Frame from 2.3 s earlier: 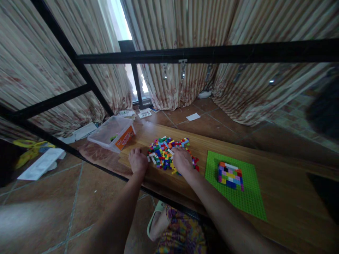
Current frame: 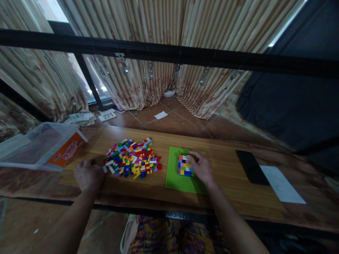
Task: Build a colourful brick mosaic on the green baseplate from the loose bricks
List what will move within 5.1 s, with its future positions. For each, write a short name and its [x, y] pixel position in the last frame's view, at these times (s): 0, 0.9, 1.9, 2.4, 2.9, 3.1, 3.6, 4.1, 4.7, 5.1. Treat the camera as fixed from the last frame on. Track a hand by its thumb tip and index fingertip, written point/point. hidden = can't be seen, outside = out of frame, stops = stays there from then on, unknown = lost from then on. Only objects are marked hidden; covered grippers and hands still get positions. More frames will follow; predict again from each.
small red brick: [159, 158] [159, 158] [159, 158] [159, 158] [160, 159] [160, 159] [179, 161] [195, 158] stops
right hand: [189, 156]/[188, 154] [189, 155]/[186, 156] [166, 176]/[161, 172] [159, 170]/[156, 165] [165, 159]/[161, 155] [162, 159]/[158, 158] [182, 165]/[179, 164] [196, 157]/[191, 156] stops

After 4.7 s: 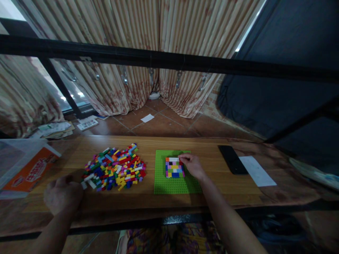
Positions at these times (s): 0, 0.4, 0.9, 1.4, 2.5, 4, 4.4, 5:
small red brick: [181, 159] [180, 158] [179, 159] [186, 155] [148, 163] [180, 160] [179, 160] [177, 162]
right hand: [181, 158]/[177, 158] [180, 159]/[178, 158] [178, 160]/[176, 160] [185, 154]/[183, 155] [150, 164]/[150, 163] [183, 160]/[178, 160] [180, 160]/[179, 159] [178, 161]/[177, 161]

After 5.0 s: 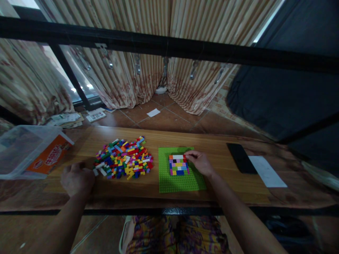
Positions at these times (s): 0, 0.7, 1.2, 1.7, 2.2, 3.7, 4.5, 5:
small red brick: [151, 165] [151, 165] [151, 165] [151, 165] [153, 159] [175, 162] [189, 153] [189, 152]
right hand: [186, 156]/[184, 156] [187, 156]/[184, 154] [178, 170]/[179, 152] [180, 169]/[183, 149] [154, 158]/[152, 160] [175, 164]/[174, 164] [190, 154]/[187, 153] [190, 152]/[190, 152]

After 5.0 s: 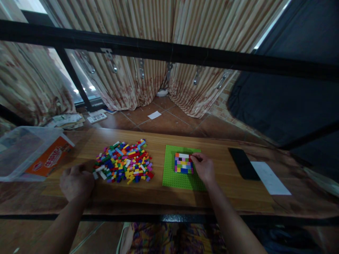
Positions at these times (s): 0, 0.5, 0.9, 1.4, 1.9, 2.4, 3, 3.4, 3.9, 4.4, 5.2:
small red brick: hidden hidden [151, 159] [151, 159] [150, 159] [167, 168] [192, 157] stops
right hand: [192, 156]/[191, 156] [191, 156]/[190, 155] [192, 156]/[192, 155] [166, 164]/[162, 162] [151, 159]/[148, 160] [166, 171]/[165, 170] [195, 158]/[193, 157] [193, 158]/[191, 156] [194, 157]/[192, 155] [194, 155]/[191, 155] [194, 155]/[190, 153]

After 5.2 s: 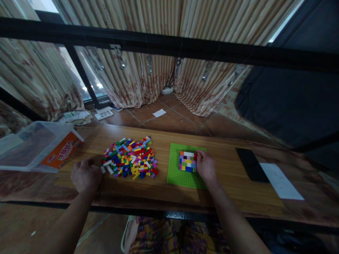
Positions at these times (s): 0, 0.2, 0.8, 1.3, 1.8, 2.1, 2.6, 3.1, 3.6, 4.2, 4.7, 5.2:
narrow white brick: hidden hidden hidden hidden hidden hidden hidden [148, 166] [187, 162] stops
right hand: [199, 154]/[195, 152] [199, 153]/[195, 151] [198, 155]/[192, 146] [207, 155]/[207, 146] [172, 204]/[165, 199] [163, 185]/[158, 180] [155, 175]/[153, 168] [148, 166]/[145, 163] [185, 166]/[184, 161] [190, 160]/[189, 157] [188, 160]/[187, 158] [195, 161]/[192, 159]

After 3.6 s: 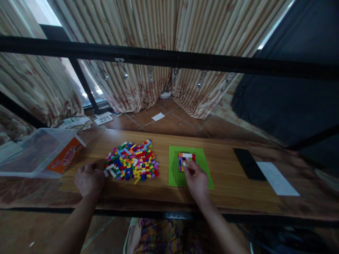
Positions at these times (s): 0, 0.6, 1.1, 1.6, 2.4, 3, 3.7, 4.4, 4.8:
right hand: [186, 167]/[185, 162] [190, 161]/[189, 158] [188, 161]/[187, 160] [195, 162]/[192, 160] [189, 159]/[187, 159] [188, 159]/[186, 161] [186, 173]/[183, 171] [138, 167]/[134, 169] [111, 172]/[109, 172]

